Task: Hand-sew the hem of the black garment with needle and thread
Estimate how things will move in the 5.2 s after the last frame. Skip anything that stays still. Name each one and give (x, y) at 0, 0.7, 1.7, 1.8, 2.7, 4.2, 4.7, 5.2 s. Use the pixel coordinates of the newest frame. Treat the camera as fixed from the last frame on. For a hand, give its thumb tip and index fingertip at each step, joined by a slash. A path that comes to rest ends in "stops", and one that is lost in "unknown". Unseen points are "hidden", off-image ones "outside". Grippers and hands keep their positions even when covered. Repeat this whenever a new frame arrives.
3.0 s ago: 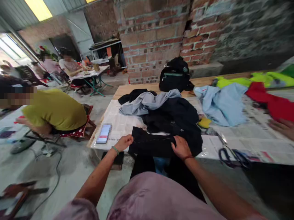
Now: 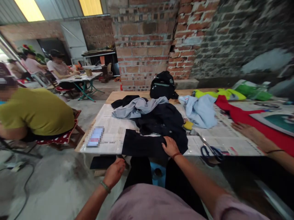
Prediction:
black garment: (157, 133) (159, 131) (157, 114) (157, 119) (154, 124) (158, 128) (156, 127) (154, 135)
left hand: (123, 167)/(127, 167) (124, 140)/(130, 135) (128, 109)/(129, 109) (126, 123)/(128, 122) (121, 131)/(119, 128) (123, 137)/(124, 131) (127, 148)/(130, 148) (131, 176)/(128, 181)
right hand: (164, 143)/(164, 137) (170, 134)/(166, 131) (180, 107)/(177, 106) (177, 119)/(174, 118) (169, 134)/(170, 138) (184, 147)/(182, 146) (185, 146)/(182, 145) (176, 138)/(174, 134)

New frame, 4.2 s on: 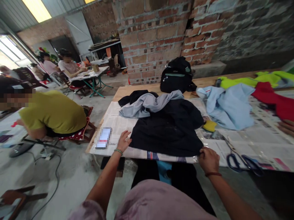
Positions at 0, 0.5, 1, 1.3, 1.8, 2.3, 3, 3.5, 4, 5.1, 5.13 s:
black garment: (169, 130) (167, 129) (164, 139) (164, 141) (168, 145) (170, 143) (167, 139) (169, 140) (171, 138) (168, 136) (168, 135)
left hand: (130, 140)/(131, 133) (134, 153)/(137, 153) (139, 182)/(137, 187) (137, 185)/(139, 186) (138, 183)/(144, 181) (136, 190)/(140, 183) (129, 174)/(129, 167) (136, 141)/(137, 140) (136, 143)/(136, 138) (135, 124)/(134, 122) (134, 123)/(134, 120)
right hand: (203, 154)/(200, 152) (203, 153)/(200, 151) (192, 145)/(189, 140) (193, 153)/(188, 151) (188, 163)/(183, 159) (145, 170)/(144, 165) (179, 142)/(180, 142) (191, 131)/(193, 132) (193, 139)/(193, 137) (194, 126)/(192, 125) (193, 125)/(192, 124)

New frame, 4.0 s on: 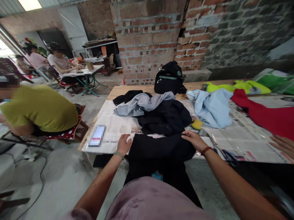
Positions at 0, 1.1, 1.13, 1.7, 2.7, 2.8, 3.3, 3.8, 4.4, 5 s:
black garment: (163, 134) (160, 132) (160, 132) (158, 132) (161, 131) (161, 131) (161, 131) (161, 130) (162, 130) (161, 129)
left hand: (130, 140)/(131, 135) (130, 121)/(129, 119) (129, 120)/(129, 118) (127, 124)/(127, 117) (129, 154)/(134, 152) (127, 149)/(131, 149) (130, 138)/(130, 134) (128, 136)/(128, 132) (131, 127)/(128, 124) (129, 126)/(128, 122)
right hand: (182, 136)/(182, 134) (183, 124)/(182, 123) (183, 123)/(181, 122) (179, 122)/(175, 118) (180, 153)/(179, 147) stops

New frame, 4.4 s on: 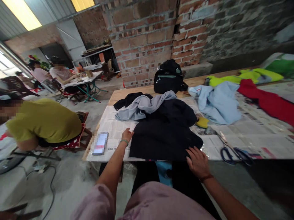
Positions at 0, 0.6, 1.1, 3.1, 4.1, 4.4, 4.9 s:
black garment: (166, 133) (164, 131) (164, 132) (171, 138) (176, 144) (179, 140) (182, 134)
left hand: (133, 132)/(130, 129) (131, 131)/(130, 127) (129, 143)/(129, 139) (147, 190)/(156, 195) (171, 208)/(187, 196) (159, 151)/(158, 146) (167, 147)/(165, 137)

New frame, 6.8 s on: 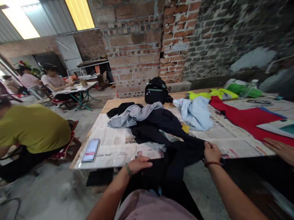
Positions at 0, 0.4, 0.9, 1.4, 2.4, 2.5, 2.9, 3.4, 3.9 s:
black garment: (169, 147) (155, 137) (156, 136) (158, 137) (151, 127) (150, 126) (148, 129) (154, 133) (155, 140)
left hand: (151, 163)/(151, 167) (129, 138)/(129, 134) (160, 146)/(164, 140) (147, 152)/(142, 154) (133, 96)/(131, 98) (136, 99)/(133, 101) (131, 115)/(132, 114) (114, 133)/(115, 132) (119, 160)/(123, 157)
right hand: (205, 142)/(204, 142) (185, 143)/(185, 136) (168, 155)/(166, 152) (170, 158)/(164, 153) (163, 139)/(160, 135) (159, 135)/(158, 131) (152, 112)/(150, 112) (178, 128)/(174, 124) (196, 136)/(191, 133)

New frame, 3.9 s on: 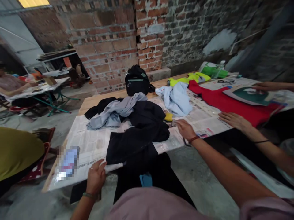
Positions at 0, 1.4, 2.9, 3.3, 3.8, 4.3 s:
blue-handled scissors: (186, 139) (196, 145) (167, 162) (166, 162) (170, 165) (169, 166)
left hand: (103, 167)/(108, 162) (142, 142)/(143, 142) (152, 148)/(151, 147) (150, 145)/(149, 146) (151, 150)/(150, 153) (148, 156)/(148, 157)
right hand: (178, 125)/(174, 122) (192, 146)/(192, 144) (168, 168)/(165, 164) (168, 169)/(165, 164) (171, 171)/(168, 166) (172, 175)/(167, 169)

